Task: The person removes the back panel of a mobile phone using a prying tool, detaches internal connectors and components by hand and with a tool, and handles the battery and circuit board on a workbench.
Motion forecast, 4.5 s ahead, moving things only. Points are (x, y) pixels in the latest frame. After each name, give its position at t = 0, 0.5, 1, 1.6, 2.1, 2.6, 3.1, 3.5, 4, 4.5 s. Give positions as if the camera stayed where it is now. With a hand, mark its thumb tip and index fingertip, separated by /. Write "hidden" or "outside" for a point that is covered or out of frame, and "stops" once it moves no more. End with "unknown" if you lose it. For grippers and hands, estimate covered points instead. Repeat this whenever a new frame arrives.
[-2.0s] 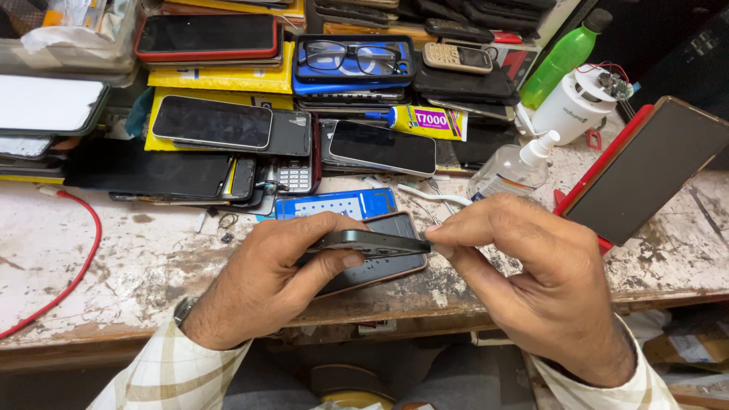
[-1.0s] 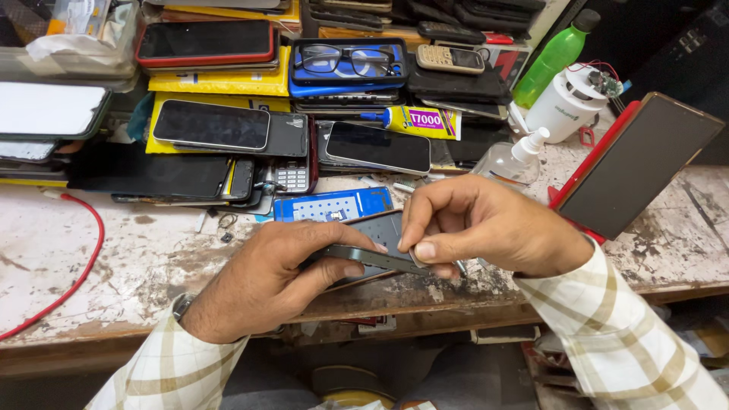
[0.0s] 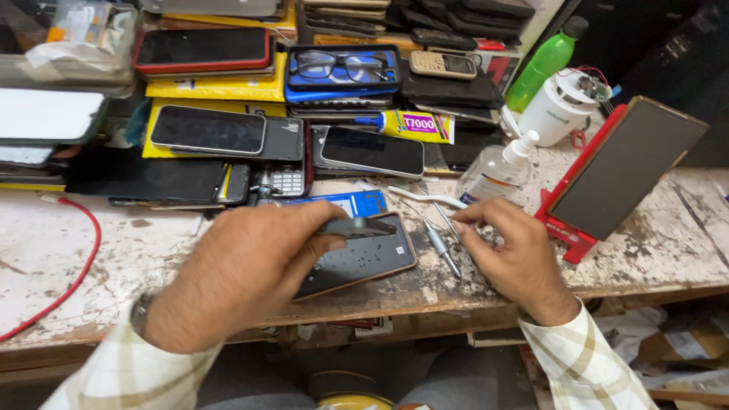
smartphone body with yellow-edged battery: (336, 228) (341, 224) (340, 236) (332, 224) (333, 227) (330, 228) (329, 228) (328, 226) (316, 219) (317, 186)
left hand: (337, 247)/(336, 218) (346, 238)/(348, 200) (339, 249)/(353, 213) (331, 233)/(339, 194) (330, 235)/(336, 205) (330, 239)/(332, 206) (329, 238)/(327, 212) (322, 235)/(326, 207) (307, 232)/(301, 209) (305, 207)/(308, 180)
right hand: (458, 228)/(461, 219) (393, 241)/(394, 225) (383, 258)/(390, 246) (374, 239)/(378, 227) (370, 245)/(375, 237) (372, 245)/(373, 234) (381, 242)/(367, 233) (370, 243)/(367, 233) (379, 243)/(375, 232) (390, 232)/(392, 222)

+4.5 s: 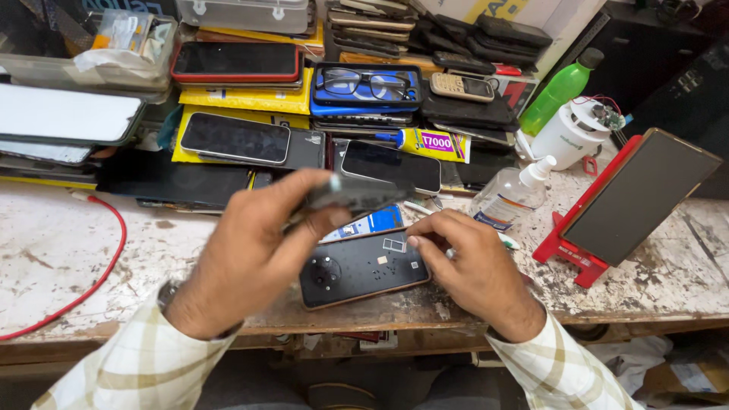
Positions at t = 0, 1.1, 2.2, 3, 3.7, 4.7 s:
smartphone body with yellow-edged battery: (351, 196) (325, 198) (322, 218) (309, 225) (309, 212) (364, 217)
left hand: (339, 216)/(342, 190) (350, 220)/(337, 186) (308, 201)/(349, 188) (311, 206)/(345, 194) (345, 220)/(316, 199) (405, 274)/(356, 204)
right hand: (413, 245)/(414, 235) (391, 283)/(387, 251) (392, 256)/(393, 231) (395, 253)/(418, 243) (401, 258)/(415, 240) (415, 223)/(421, 165)

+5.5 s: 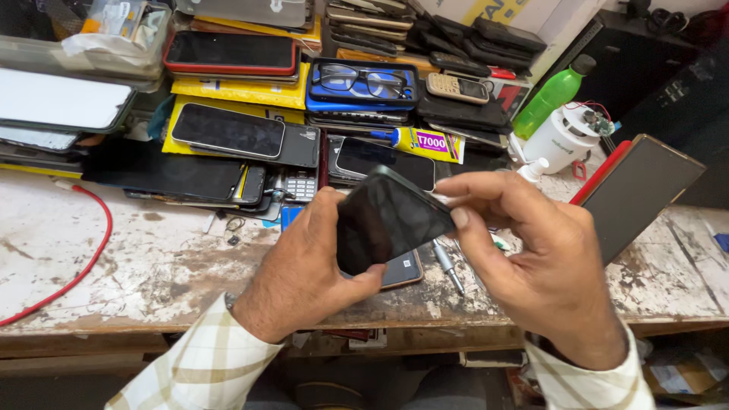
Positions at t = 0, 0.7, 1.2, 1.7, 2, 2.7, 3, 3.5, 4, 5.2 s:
smartphone body with yellow-edged battery: (387, 221) (382, 247) (385, 189) (321, 221) (322, 221) (339, 223) (345, 224) (355, 226) (339, 226) (299, 241)
left hand: (381, 272)/(354, 202) (357, 274)/(359, 226) (364, 229)/(307, 127) (317, 200)/(300, 178) (315, 204)/(302, 182) (349, 211)/(332, 185) (365, 215)/(345, 180) (385, 234)/(348, 175) (330, 219)/(326, 167) (297, 226)/(300, 163)
right hand: (455, 213)/(447, 182) (453, 244)/(425, 212) (480, 252)/(479, 227) (406, 268)/(405, 246) (401, 275)/(403, 246) (382, 236)/(382, 192) (380, 214)/(375, 173) (388, 183)/(367, 151) (378, 246)/(374, 204) (366, 289)/(358, 254)

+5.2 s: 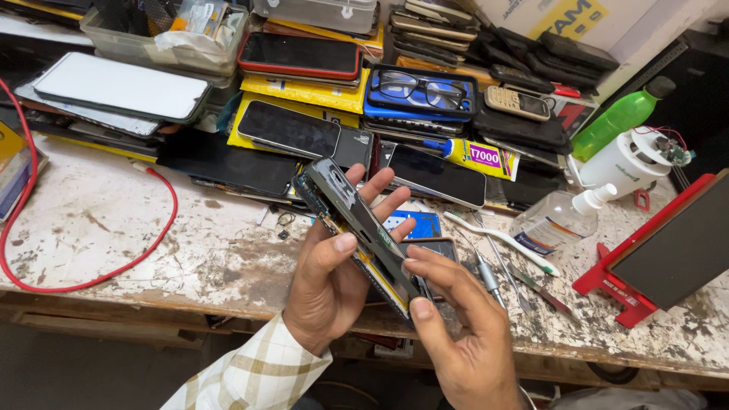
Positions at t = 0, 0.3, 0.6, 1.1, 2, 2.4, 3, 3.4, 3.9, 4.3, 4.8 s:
smartphone body with yellow-edged battery: (353, 246) (353, 244) (350, 250) (373, 248) (372, 240) (355, 226) (351, 225) (354, 227) (344, 237) (338, 233) (341, 240)
grey phone mid-frame cover: (364, 237) (362, 237) (368, 237) (396, 244) (390, 231) (368, 205) (374, 199) (380, 194) (354, 218) (344, 224) (345, 235)
left hand: (357, 233)/(360, 167) (366, 235)/(344, 176) (380, 247)/(351, 177) (409, 261)/(381, 190) (402, 247)/(383, 186) (373, 218)/(354, 177) (371, 223)/(355, 172) (369, 231)/(358, 177) (353, 234)/(347, 169) (323, 214)/(341, 162) (304, 220)/(349, 171)
right hand: (415, 302)/(409, 265) (406, 300)/(408, 262) (421, 299)/(412, 261) (419, 261)/(396, 233) (424, 286)/(432, 230) (421, 271)/(407, 248) (434, 254)/(431, 264) (450, 246)/(441, 253) (403, 288)/(414, 258) (377, 305)/(406, 223) (394, 263)/(401, 236)

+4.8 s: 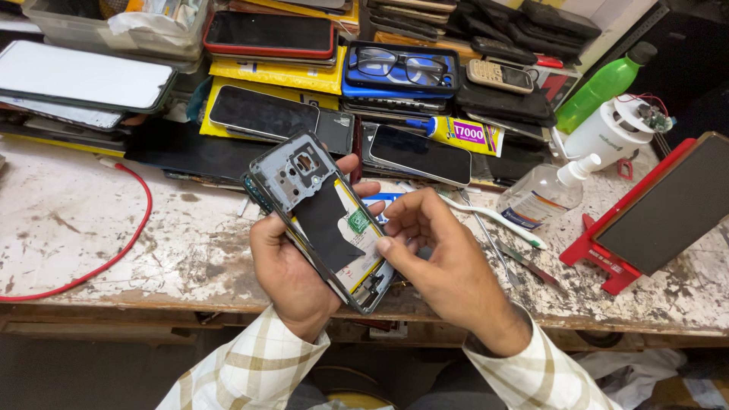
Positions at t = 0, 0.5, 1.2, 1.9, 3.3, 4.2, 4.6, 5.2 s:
smartphone body with yellow-edged battery: (323, 225) (329, 231) (340, 235) (333, 236) (335, 235) (288, 223) (292, 232) (343, 274)
grey phone mid-frame cover: (327, 221) (332, 225) (342, 232) (337, 231) (339, 229) (430, 214) (402, 247) (383, 229)
left hand: (283, 207)/(328, 154) (262, 199)/(339, 163) (277, 203)/(356, 178) (275, 204)/(353, 180) (278, 203)/(349, 178) (217, 186)/(287, 153) (221, 194)/(296, 166) (290, 218)/(364, 211)
right hand: (379, 246)/(385, 219) (379, 248)/(389, 228) (377, 242)/(392, 225) (373, 235)/(387, 218) (375, 237)/(392, 218) (434, 209)/(442, 197) (425, 231)/(425, 218) (395, 253)/(393, 224)

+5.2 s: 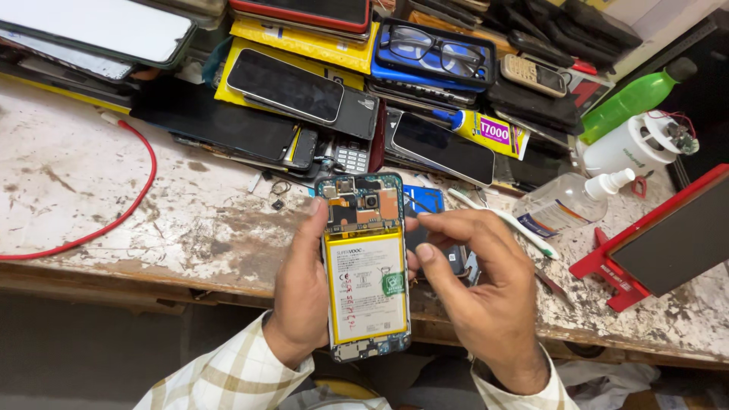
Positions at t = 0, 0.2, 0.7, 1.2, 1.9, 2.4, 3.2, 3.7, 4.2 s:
smartphone body with yellow-edged battery: (364, 266) (370, 271) (383, 278) (382, 281) (380, 290) (382, 289) (387, 278) (392, 227) (436, 187)
left hand: (313, 202)/(392, 201) (325, 210)/(396, 216) (390, 247)/(418, 236) (395, 255)/(417, 241) (382, 236)/(412, 226) (391, 251)/(416, 228) (399, 244)/(419, 233) (352, 146)/(424, 167) (402, 83)/(483, 133)
right hand: (423, 250)/(425, 219) (423, 249)/(423, 214) (423, 250)/(432, 217) (424, 253)/(434, 221) (438, 260)/(438, 222) (438, 260)/(438, 223) (436, 268)/(439, 228) (441, 280)/(442, 237) (455, 263)/(459, 219)

